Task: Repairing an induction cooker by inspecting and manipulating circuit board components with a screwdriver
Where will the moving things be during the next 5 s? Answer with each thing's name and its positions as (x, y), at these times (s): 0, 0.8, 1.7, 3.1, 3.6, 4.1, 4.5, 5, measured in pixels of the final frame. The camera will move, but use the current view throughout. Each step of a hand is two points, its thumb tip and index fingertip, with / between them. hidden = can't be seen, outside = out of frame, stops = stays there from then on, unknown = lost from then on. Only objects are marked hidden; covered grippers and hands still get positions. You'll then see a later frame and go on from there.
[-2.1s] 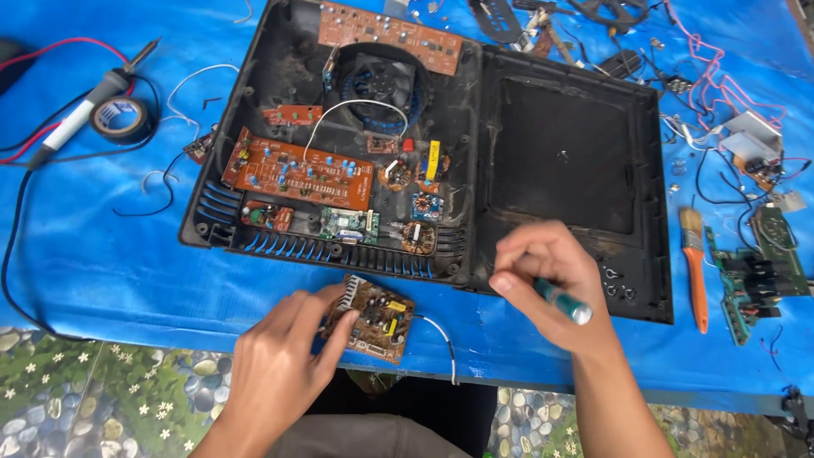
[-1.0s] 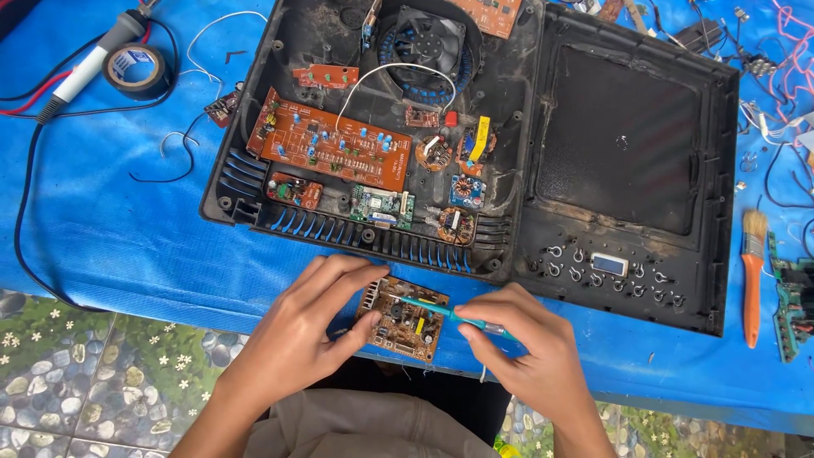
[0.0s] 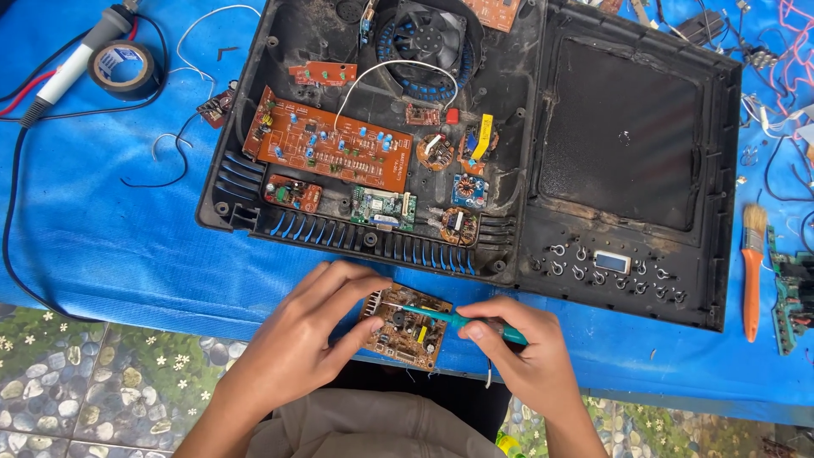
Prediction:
teal screwdriver: (454, 319) (444, 325) (443, 323) (432, 319) (433, 321) (429, 327) stops
right hand: (468, 330)/(462, 314) (455, 343)/(455, 318) (453, 344)/(451, 316) (450, 319)/(475, 363) (450, 319)/(477, 368) (438, 338)/(466, 364) (439, 328)/(460, 371) (443, 329)/(463, 365)

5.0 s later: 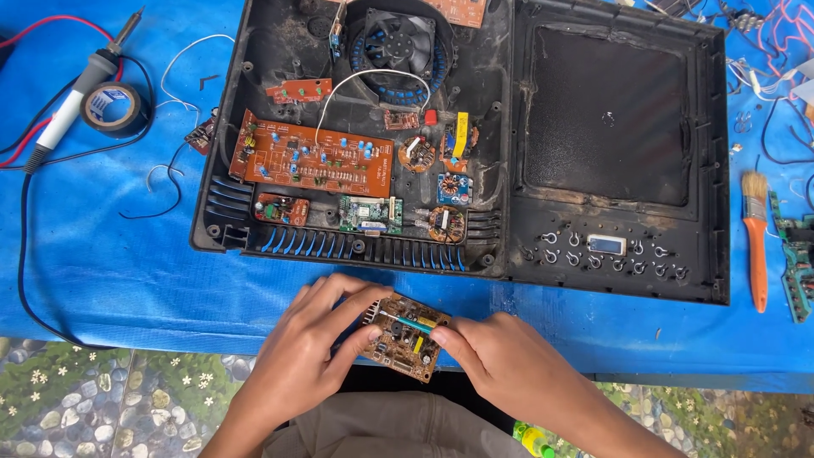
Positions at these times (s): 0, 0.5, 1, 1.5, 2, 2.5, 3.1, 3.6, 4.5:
teal screwdriver: (425, 328) (426, 330) (432, 330) (432, 329) (430, 329) (418, 325) (417, 323) (416, 325) (410, 322)
right hand: (440, 332)/(465, 366) (439, 335)/(471, 365) (436, 342)/(468, 356) (431, 339)/(469, 358) (428, 340)/(468, 353) (431, 330)/(463, 352) (426, 333)/(466, 353) (424, 334)/(458, 345) (423, 328)/(454, 352)

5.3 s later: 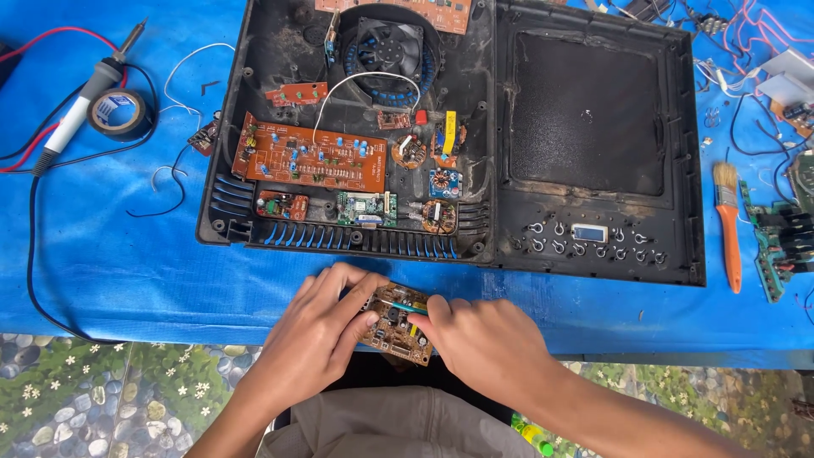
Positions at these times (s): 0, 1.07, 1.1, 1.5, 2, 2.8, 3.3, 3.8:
teal screwdriver: (413, 309) (404, 309) (404, 309) (403, 309) (402, 310) (524, 306) (486, 298) (479, 298)
left hand: (370, 316)/(383, 282) (371, 318)/(381, 282) (371, 318)/(381, 282) (371, 317)/(380, 283) (369, 318)/(380, 284) (377, 318)/(382, 281) (387, 364)/(388, 270) (388, 364)/(383, 278)
right hand: (417, 319)/(452, 328) (418, 320)/(443, 331) (417, 320)/(442, 331) (416, 319)/(445, 330) (412, 318)/(445, 333) (522, 322)/(527, 302) (487, 311)/(488, 292) (490, 314)/(486, 297)

